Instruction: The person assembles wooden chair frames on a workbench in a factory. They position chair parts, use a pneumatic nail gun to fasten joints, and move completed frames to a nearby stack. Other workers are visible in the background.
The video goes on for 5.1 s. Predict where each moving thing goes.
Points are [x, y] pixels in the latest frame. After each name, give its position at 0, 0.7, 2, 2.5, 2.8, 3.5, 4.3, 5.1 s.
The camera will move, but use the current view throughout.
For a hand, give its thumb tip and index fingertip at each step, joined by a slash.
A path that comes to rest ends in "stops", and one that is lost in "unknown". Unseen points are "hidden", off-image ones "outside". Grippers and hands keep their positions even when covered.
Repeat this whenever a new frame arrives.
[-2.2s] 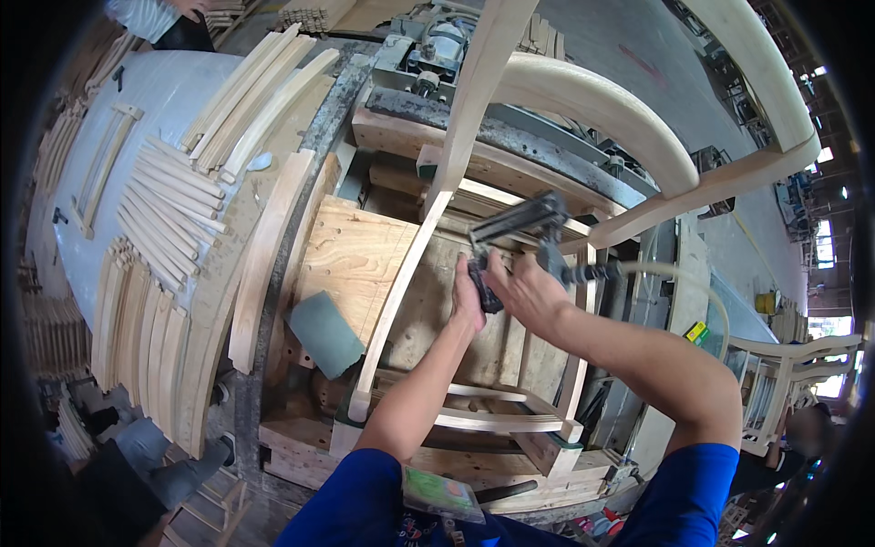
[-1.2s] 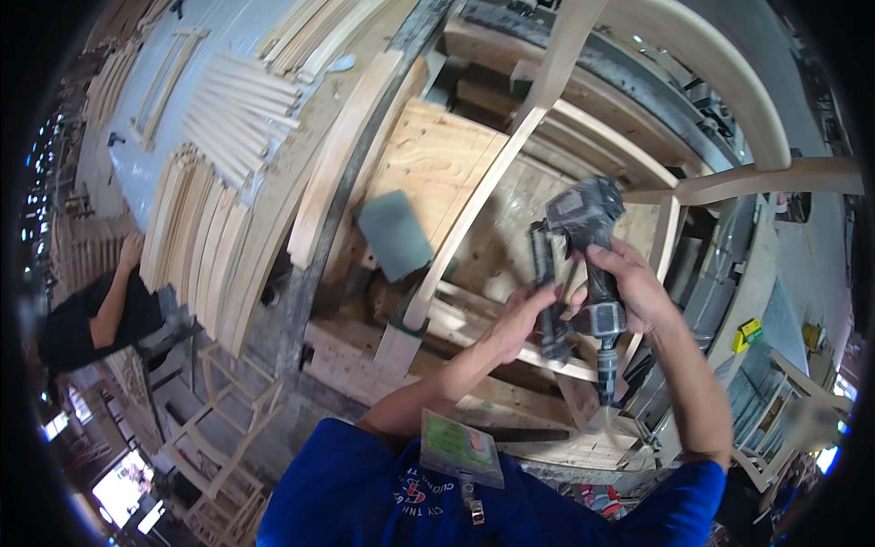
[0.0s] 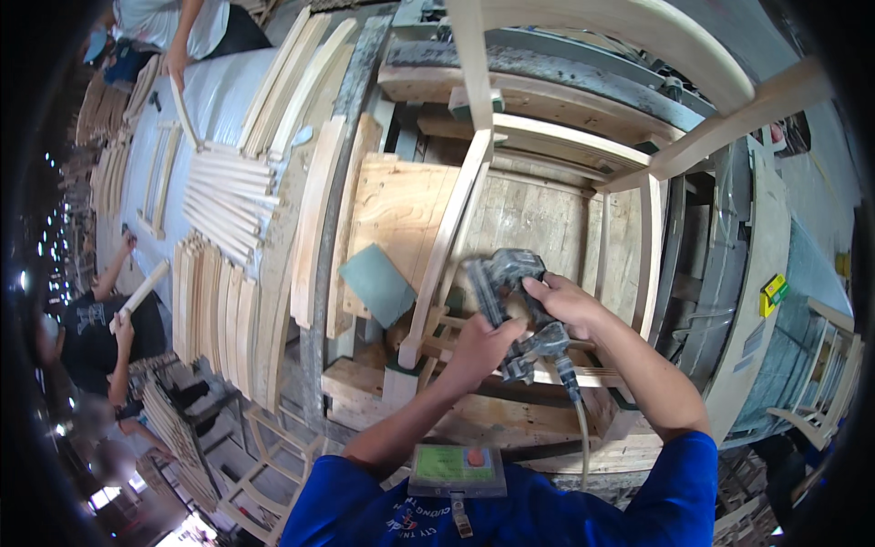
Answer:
pneumatic nail gun: [517, 308] [502, 220] [570, 234] [488, 283] [480, 302] [566, 298] [566, 271] [727, 437]
left hand: [522, 321]/[520, 327] [476, 176]/[461, 149] [475, 178]/[461, 151] [481, 175]/[461, 151] [485, 176]/[466, 150] [484, 170]/[472, 154] [479, 174]/[464, 138] [445, 244]/[438, 189]
right hand: [528, 279]/[532, 286] [500, 202]/[494, 215] [576, 216]/[562, 223] [488, 273]/[501, 248] [473, 289]/[476, 259] [557, 291]/[558, 291] [570, 285]/[568, 262] [718, 446]/[729, 444]

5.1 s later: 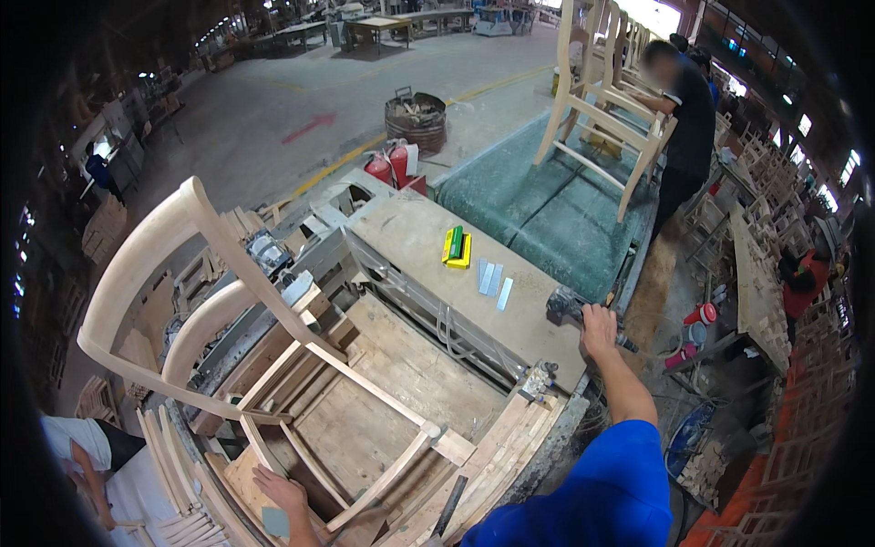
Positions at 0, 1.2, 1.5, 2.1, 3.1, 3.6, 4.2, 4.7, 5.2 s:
pneumatic nail gun: [574, 312] [566, 329] stops
assembled wooden chair frame: [294, 390] [277, 390] [265, 371] [265, 378] [275, 366] [207, 429] [773, 329] [657, 147] [614, 126]
left hand: [287, 480]/[252, 460] [279, 480]/[256, 463] [270, 470]/[248, 455] [264, 467]/[243, 449] [282, 452]/[268, 434] [239, 482]/[225, 458] [497, 358]/[507, 353] [590, 207]/[590, 217] [564, 166]/[560, 169]
right hand: [582, 322]/[583, 309] [387, 398]/[383, 388] [397, 387]/[393, 378] [390, 388]/[384, 378] [408, 370]/[404, 361] [487, 393]/[486, 372] [735, 323]/[728, 291] [677, 228]/[681, 227] [633, 182]/[636, 184]

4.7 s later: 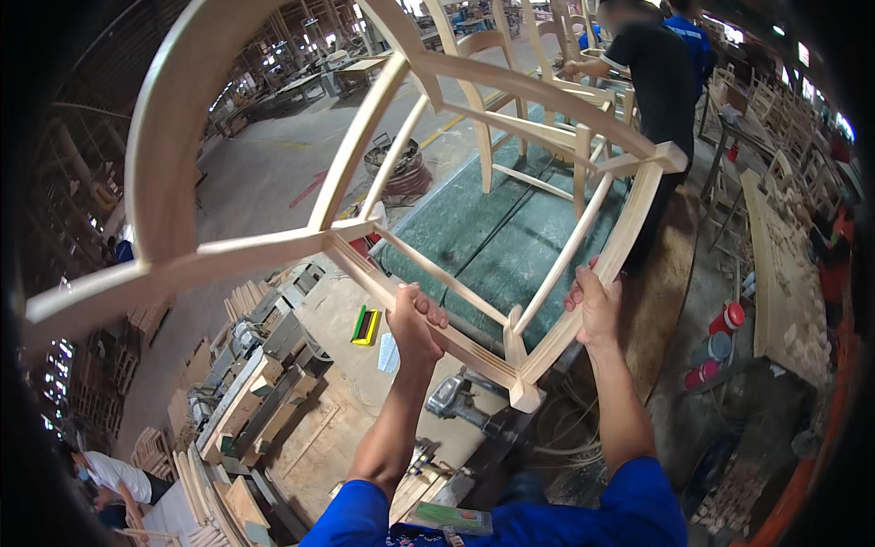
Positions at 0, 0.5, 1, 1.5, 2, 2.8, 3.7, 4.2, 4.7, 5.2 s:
assembled wooden chair frame: [424, 198] [460, 151] [440, 168] hidden hidden hidden [472, 313] stops
wooden chair front frame with rails: hidden hidden hidden outside outside outside outside outside outside [299, 537]
left hand: [410, 286]/[413, 297] [442, 217]/[438, 222] [449, 230]/[453, 234] outside outside unknown
right hand: [579, 270]/[591, 265] [549, 203]/[558, 203] [549, 167]/[552, 175] [390, 385]/[389, 366] outside outside outside unknown

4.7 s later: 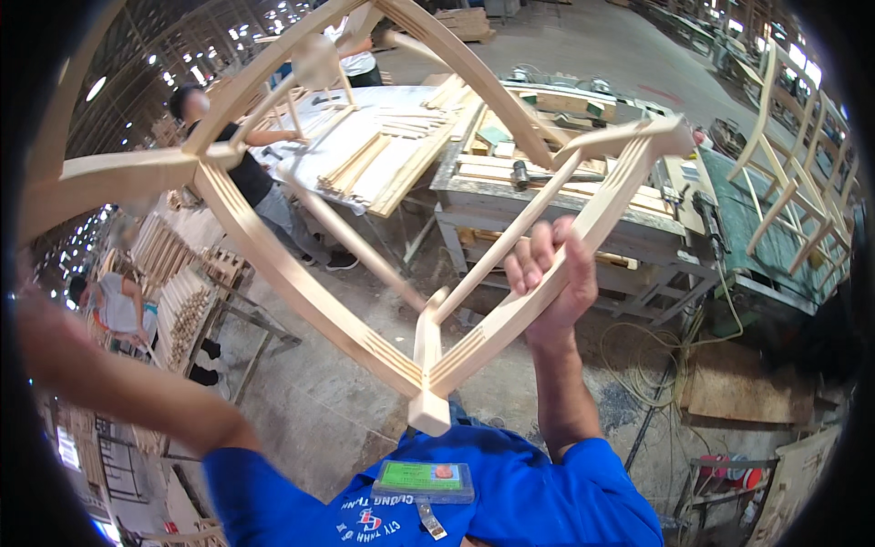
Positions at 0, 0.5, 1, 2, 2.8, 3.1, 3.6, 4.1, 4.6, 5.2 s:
wooden chair back frame: [109, 150] [538, 19] [564, 93] [570, 98] [537, 71] [538, 45] [528, 2] [423, 1] [343, 41] [293, 83]
wooden chair front frame with rails: [526, 280] [542, 160] [578, 210] [581, 242] [599, 249] [598, 258] [588, 254] [547, 246] [506, 251] [467, 212]
left hand: [106, 185]/[136, 152] [456, 37]/[460, 43] [520, 97]/[515, 99] [533, 95]/[519, 85] [550, 113]/[532, 107] [534, 123]/[508, 118] [487, 127]/[460, 110] [385, 172]/[354, 153] [301, 203]/[274, 185] [252, 174]/[243, 159]
right hand: [581, 234]/[561, 240] [657, 77]/[662, 71] [639, 134]/[646, 127] [629, 123]/[631, 118] [609, 81]/[614, 80] [611, 56]/[615, 56] [602, 9]/[605, 1] outside outside [315, 18]/[324, 7]

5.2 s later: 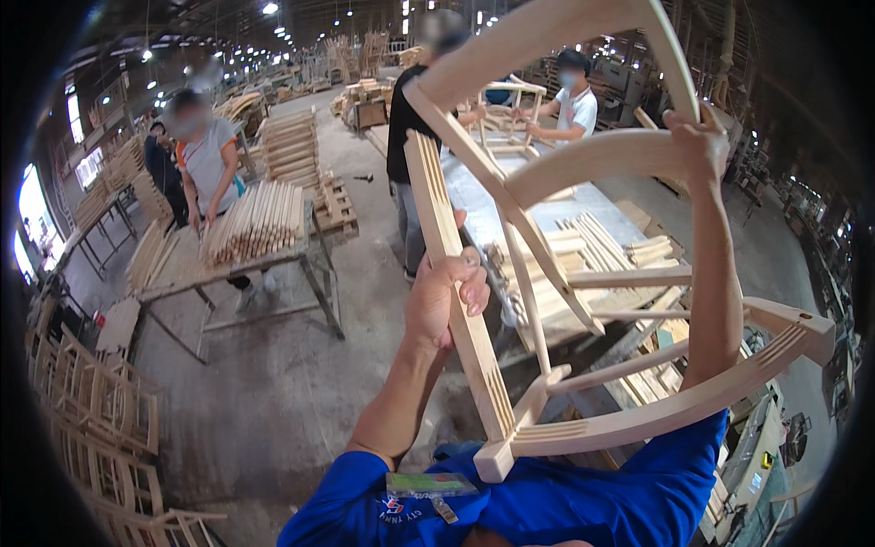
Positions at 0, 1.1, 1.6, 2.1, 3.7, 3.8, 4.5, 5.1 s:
wooden chair back frame: [588, 164] [536, 151] [578, 169] [590, 209] [593, 245] stops
wooden chair front frame with rails: [588, 397] [499, 183] [557, 173] [585, 171] [608, 171] [608, 174] [589, 180] [636, 221]
left hand: [469, 263]/[465, 214] [452, 129]/[462, 118] [508, 124]/[514, 119] [545, 123]/[546, 121] [595, 113]/[596, 110] [595, 115]/[597, 111] [624, 147]/[628, 137] [616, 218]/[614, 214]
right hand: [671, 115]/[682, 108] [587, 135]/[593, 128] [617, 159]/[622, 156] [619, 198]/[623, 198] [460, 400]/[459, 402] [451, 400]/[449, 401] [466, 441]/[464, 436] [507, 439]/[503, 444]

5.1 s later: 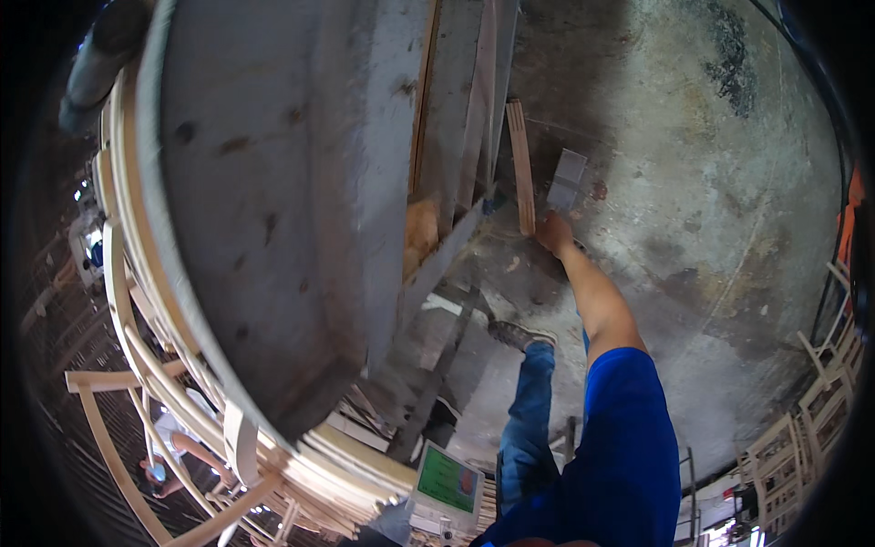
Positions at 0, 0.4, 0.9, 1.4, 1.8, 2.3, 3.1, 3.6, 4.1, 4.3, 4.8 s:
wooden chair front frame with rails: [144, 458] [149, 465] [142, 442] [166, 474] [175, 523] [185, 544] [174, 490] [163, 467] [170, 487] [162, 459] [169, 415]
grooved wooden side rail: [521, 167] [514, 169] [525, 181] [676, 254] [782, 208] [272, 319] hidden hidden hidden hidden [35, 301]
left hand: [174, 493]/[175, 484] [143, 491]/[150, 484] [114, 506]/[122, 498] unknown
right hand: [535, 219]/[543, 212] [517, 217]/[530, 214] [525, 228]/[523, 225] [655, 310]/[663, 312] [739, 335]/[738, 313] outside/[496, 535] unknown

